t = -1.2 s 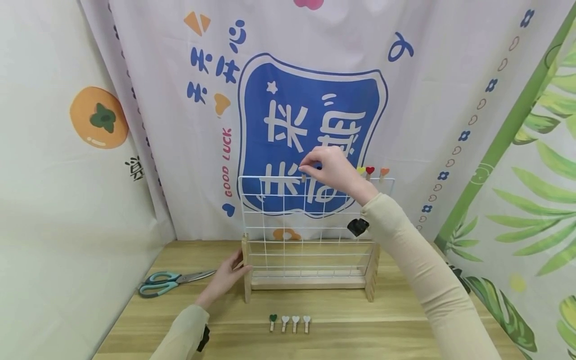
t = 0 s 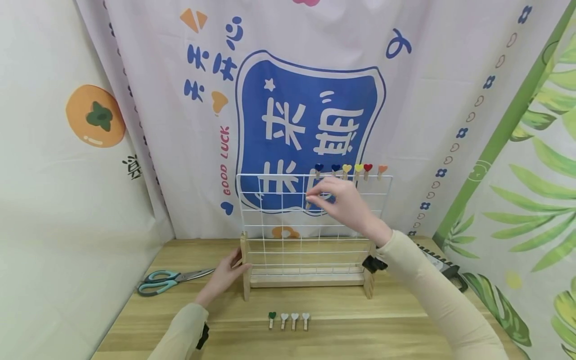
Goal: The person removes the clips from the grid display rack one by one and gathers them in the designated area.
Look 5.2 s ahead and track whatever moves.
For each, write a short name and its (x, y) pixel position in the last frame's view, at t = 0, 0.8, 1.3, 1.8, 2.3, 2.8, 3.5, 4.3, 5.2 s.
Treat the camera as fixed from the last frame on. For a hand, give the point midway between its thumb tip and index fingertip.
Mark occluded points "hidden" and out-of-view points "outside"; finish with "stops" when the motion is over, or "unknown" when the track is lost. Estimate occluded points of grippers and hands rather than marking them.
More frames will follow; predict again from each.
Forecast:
light blue heart clip: (309, 203) (318, 295) (318, 318) stops
dark blue heart clip: (320, 170) (320, 170) (320, 170) (320, 170) (320, 170) (320, 170) (320, 170) (319, 171) (325, 192)
right hand: (300, 199) (307, 289) (306, 310) (305, 313) (305, 312) (310, 284) (323, 167) (310, 168) (317, 188)

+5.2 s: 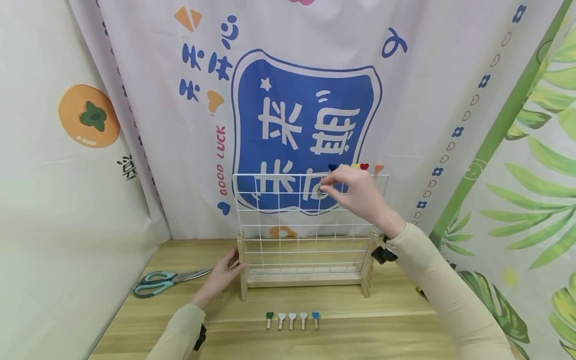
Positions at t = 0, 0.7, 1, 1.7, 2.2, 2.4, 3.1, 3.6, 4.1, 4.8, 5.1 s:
dark blue heart clip: (321, 192) (327, 276) (328, 294) (327, 319) stops
right hand: (313, 188) (318, 270) (318, 289) (315, 310) (315, 310) (315, 310) (321, 247) (331, 173) (323, 167) stops

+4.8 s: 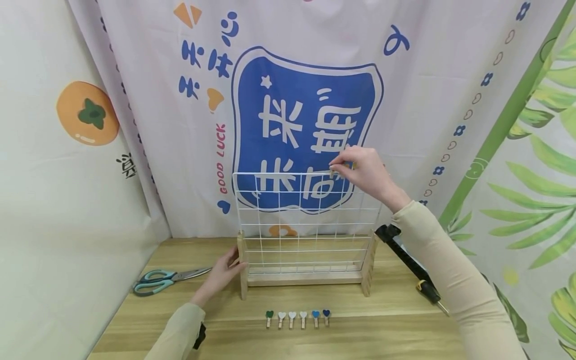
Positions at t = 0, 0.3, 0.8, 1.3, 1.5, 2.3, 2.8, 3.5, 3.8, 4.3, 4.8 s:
dark blue heart clip: (331, 169) (333, 167) (340, 184) (341, 248) (340, 270) (336, 317) stops
right hand: (323, 168) (325, 164) (333, 183) (331, 245) (331, 266) (325, 309) (324, 310) (330, 261) (339, 197) (336, 169) (335, 170)

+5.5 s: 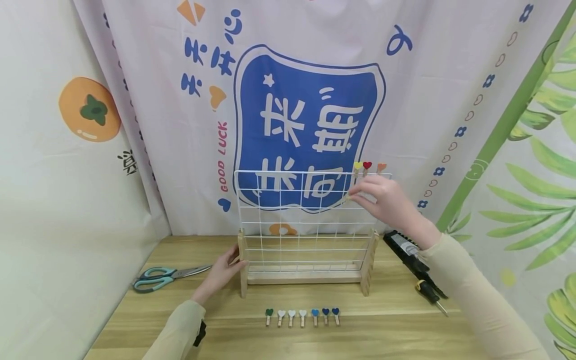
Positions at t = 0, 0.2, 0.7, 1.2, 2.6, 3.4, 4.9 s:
yellow heart clip: (348, 198) (348, 228) (349, 283) (347, 312) stops
right hand: (341, 198) (341, 225) (339, 284) (336, 304) (338, 304) (362, 174) (348, 169)

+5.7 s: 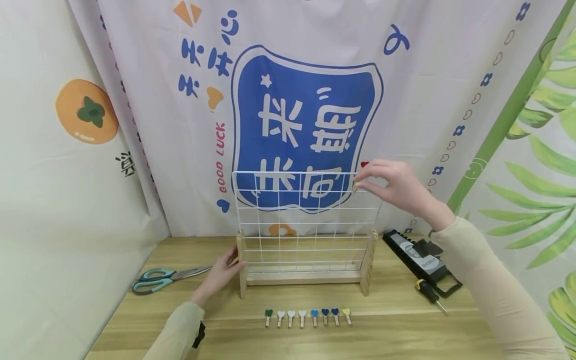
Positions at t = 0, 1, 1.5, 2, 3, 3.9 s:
yellow heart clip: (356, 185) (355, 296) (355, 316) stops
right hand: (349, 185) (346, 296) (343, 308) (342, 309) (349, 263) (365, 157)

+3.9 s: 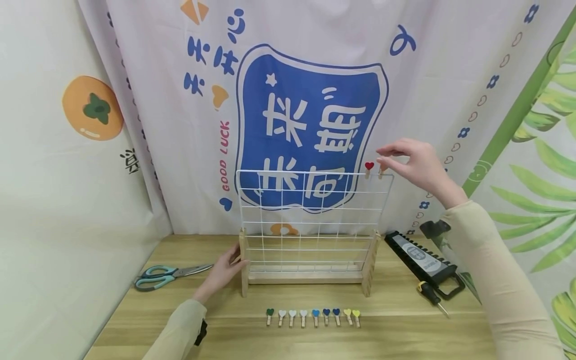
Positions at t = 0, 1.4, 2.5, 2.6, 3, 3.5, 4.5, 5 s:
red heart clip: (369, 168) (369, 170) (378, 211) (377, 222) (374, 264) (370, 306) (364, 317) (364, 316)
right hand: (370, 157) (360, 167) (373, 208) (372, 218) (365, 260) (360, 302) (353, 310) (354, 308)

